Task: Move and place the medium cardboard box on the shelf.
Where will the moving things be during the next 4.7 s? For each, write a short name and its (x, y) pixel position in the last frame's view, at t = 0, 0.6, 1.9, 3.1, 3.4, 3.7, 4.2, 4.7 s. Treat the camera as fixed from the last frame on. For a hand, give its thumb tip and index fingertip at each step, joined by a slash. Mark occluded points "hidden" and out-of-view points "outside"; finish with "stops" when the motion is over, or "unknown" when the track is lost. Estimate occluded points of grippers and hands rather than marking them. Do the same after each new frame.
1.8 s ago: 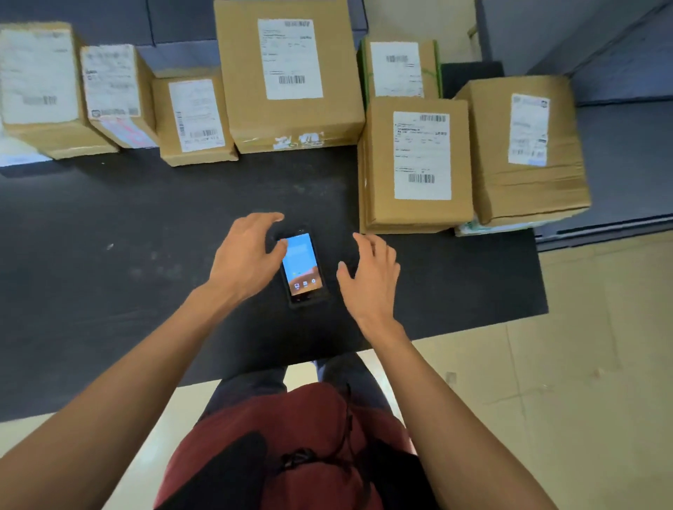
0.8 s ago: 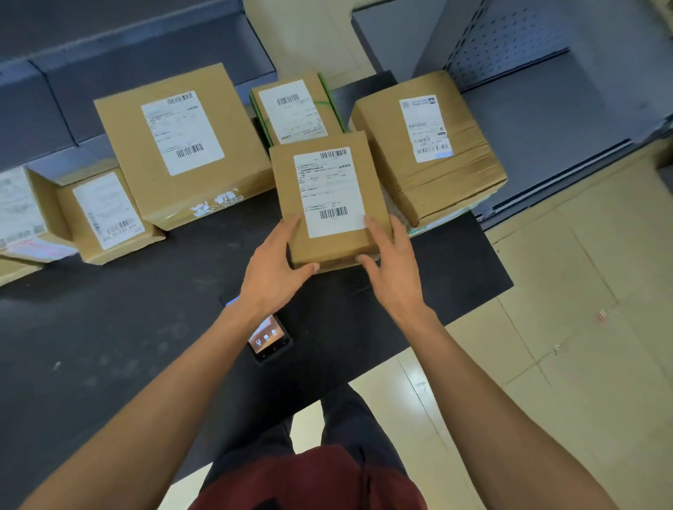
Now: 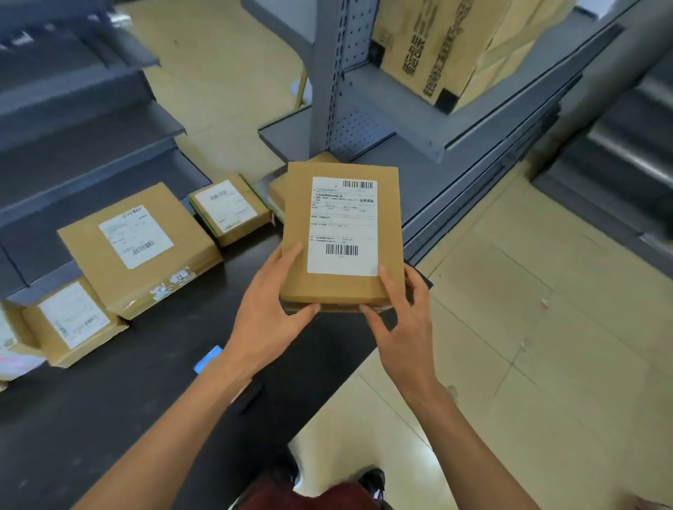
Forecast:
plain cardboard box with large white label: (343, 233) (602, 275) outside outside outside outside outside outside
left hand: (317, 306)/(297, 240) (580, 356)/(600, 280) outside outside outside outside outside outside
right hand: (366, 310)/(385, 264) (631, 383)/outside outside outside outside outside outside outside

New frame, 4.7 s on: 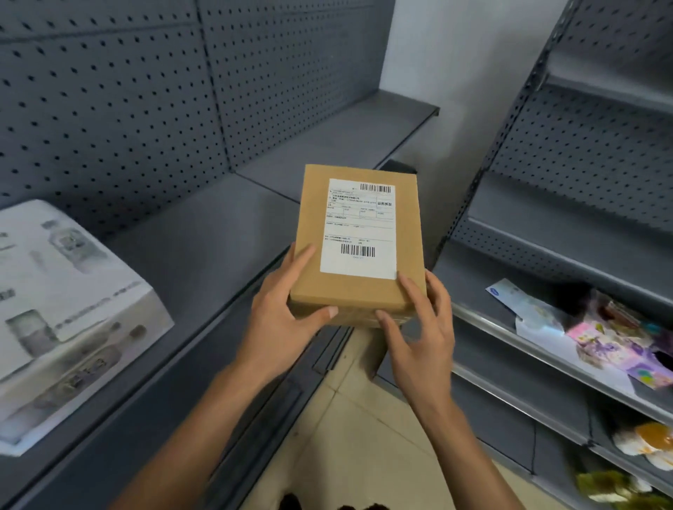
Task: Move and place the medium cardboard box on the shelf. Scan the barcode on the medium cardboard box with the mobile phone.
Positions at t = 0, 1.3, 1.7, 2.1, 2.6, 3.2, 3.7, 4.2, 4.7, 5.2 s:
plain cardboard box with large white label: (359, 240) (214, 202) (205, 197) (200, 195) (198, 195) (198, 195) hidden hidden hidden hidden
left hand: (334, 310)/(312, 242) (246, 218)/(218, 180) (234, 213)/(206, 175) (235, 215)/(196, 176) (241, 243)/(206, 218) outside unknown
right hand: (381, 314)/(402, 274) (280, 185)/(271, 163) (270, 181)/(259, 156) (271, 184)/(258, 155) (268, 202)/(249, 187) outside unknown

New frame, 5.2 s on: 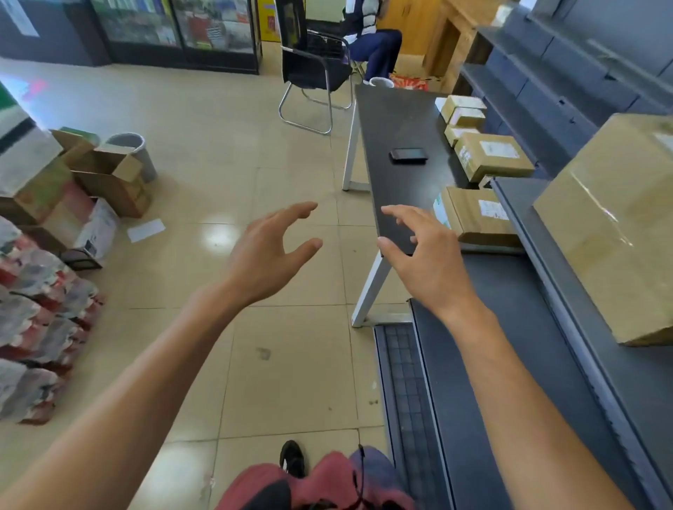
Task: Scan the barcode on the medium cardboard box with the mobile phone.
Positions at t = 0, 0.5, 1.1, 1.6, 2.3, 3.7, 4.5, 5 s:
black mobile phone: (408, 156) (408, 156) (408, 156) (408, 156) (408, 156) (410, 155) (417, 159) (442, 167)
left hand: (317, 238)/(313, 201) (305, 174)/(303, 151) (320, 103)/(318, 89) (331, 69)/(334, 58) (400, 79)/(407, 74) (407, 122)/(415, 125) (409, 122)/(420, 124) (432, 141)/(445, 144)
right hand: (382, 239)/(385, 209) (347, 174)/(358, 136) (354, 106)/(361, 82) (363, 83)/(373, 62) (417, 96)/(430, 86) (396, 148)/(416, 163) (401, 154)/(425, 165) (424, 159)/(446, 175)

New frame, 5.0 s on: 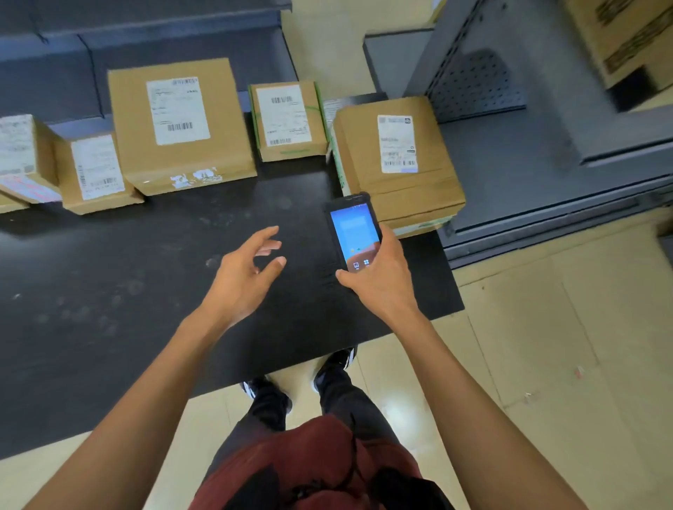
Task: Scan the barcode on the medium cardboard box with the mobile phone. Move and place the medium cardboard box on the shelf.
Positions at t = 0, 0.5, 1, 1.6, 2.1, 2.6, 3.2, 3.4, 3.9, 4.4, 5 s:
black mobile phone: (355, 234) (438, 215) (431, 199) (426, 198) (429, 206) (428, 209) (329, 222) (309, 233) (297, 256) (295, 261) (295, 261)
left hand: (280, 257)/(276, 227) (369, 232)/(373, 201) (372, 233)/(381, 207) (371, 235)/(381, 205) (371, 234)/(381, 206) (371, 234)/(378, 204) (270, 238)/(262, 214) (244, 252)/(235, 230) (239, 273)/(231, 254) (290, 242)/(285, 219) (379, 230)/(365, 185)
right hand: (336, 271)/(377, 227) (419, 246)/(452, 215) (416, 228)/(442, 207) (414, 222)/(437, 206) (418, 228)/(440, 215) (417, 237)/(440, 218) (319, 252)/(351, 207) (297, 261)/(328, 216) (288, 283)/(314, 243) (306, 269)/(317, 240) (434, 218)/(459, 180)

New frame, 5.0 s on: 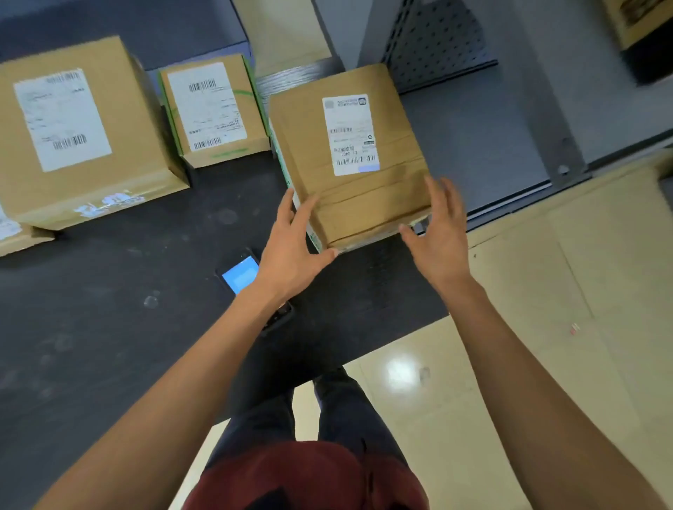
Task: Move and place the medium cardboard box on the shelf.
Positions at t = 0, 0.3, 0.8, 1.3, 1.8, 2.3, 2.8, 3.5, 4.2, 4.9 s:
creased cardboard box with green-white tape: (350, 156) (349, 157) (347, 176) (397, 218) (588, 397) outside outside outside outside outside
left hand: (337, 250)/(314, 196) (343, 248)/(322, 187) (330, 261)/(303, 191) (356, 302)/(350, 226) (487, 460)/(538, 393) outside outside outside outside outside
right hand: (403, 227)/(430, 178) (388, 231)/(415, 175) (363, 259)/(403, 212) (389, 311)/(447, 275) (526, 483)/(628, 491) outside outside outside outside outside

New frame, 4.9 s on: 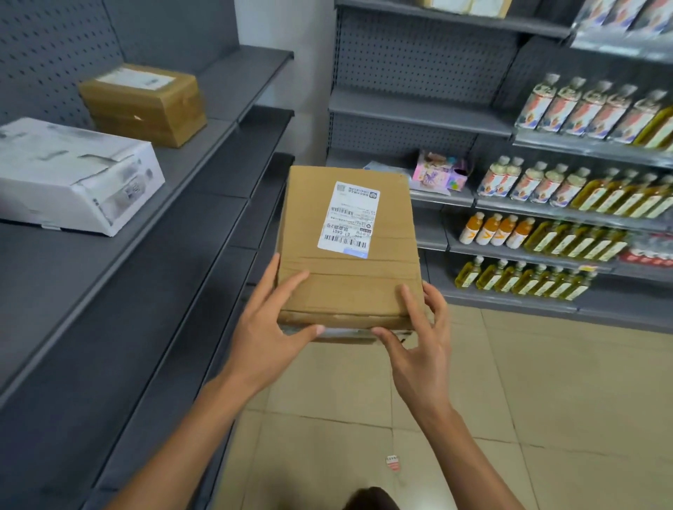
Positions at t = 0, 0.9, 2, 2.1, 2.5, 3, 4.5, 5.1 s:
creased cardboard box with green-white tape: (350, 250) (349, 125) (259, 63) (255, 62) (243, 56) (226, 52) (232, 41) hidden
left hand: (321, 331)/(308, 272) (337, 178)/(326, 140) (264, 99)/(244, 73) (258, 96)/(239, 71) (246, 87)/(230, 65) (234, 78)/(218, 58) (237, 72)/(215, 57) (227, 180)/(193, 177)
right hand: (376, 330)/(402, 287) (367, 178)/(378, 151) (288, 99)/(288, 72) (284, 94)/(282, 68) (268, 80)/(262, 59) (248, 71)/(240, 54) (239, 64)/(227, 49) (218, 157)/(190, 147)

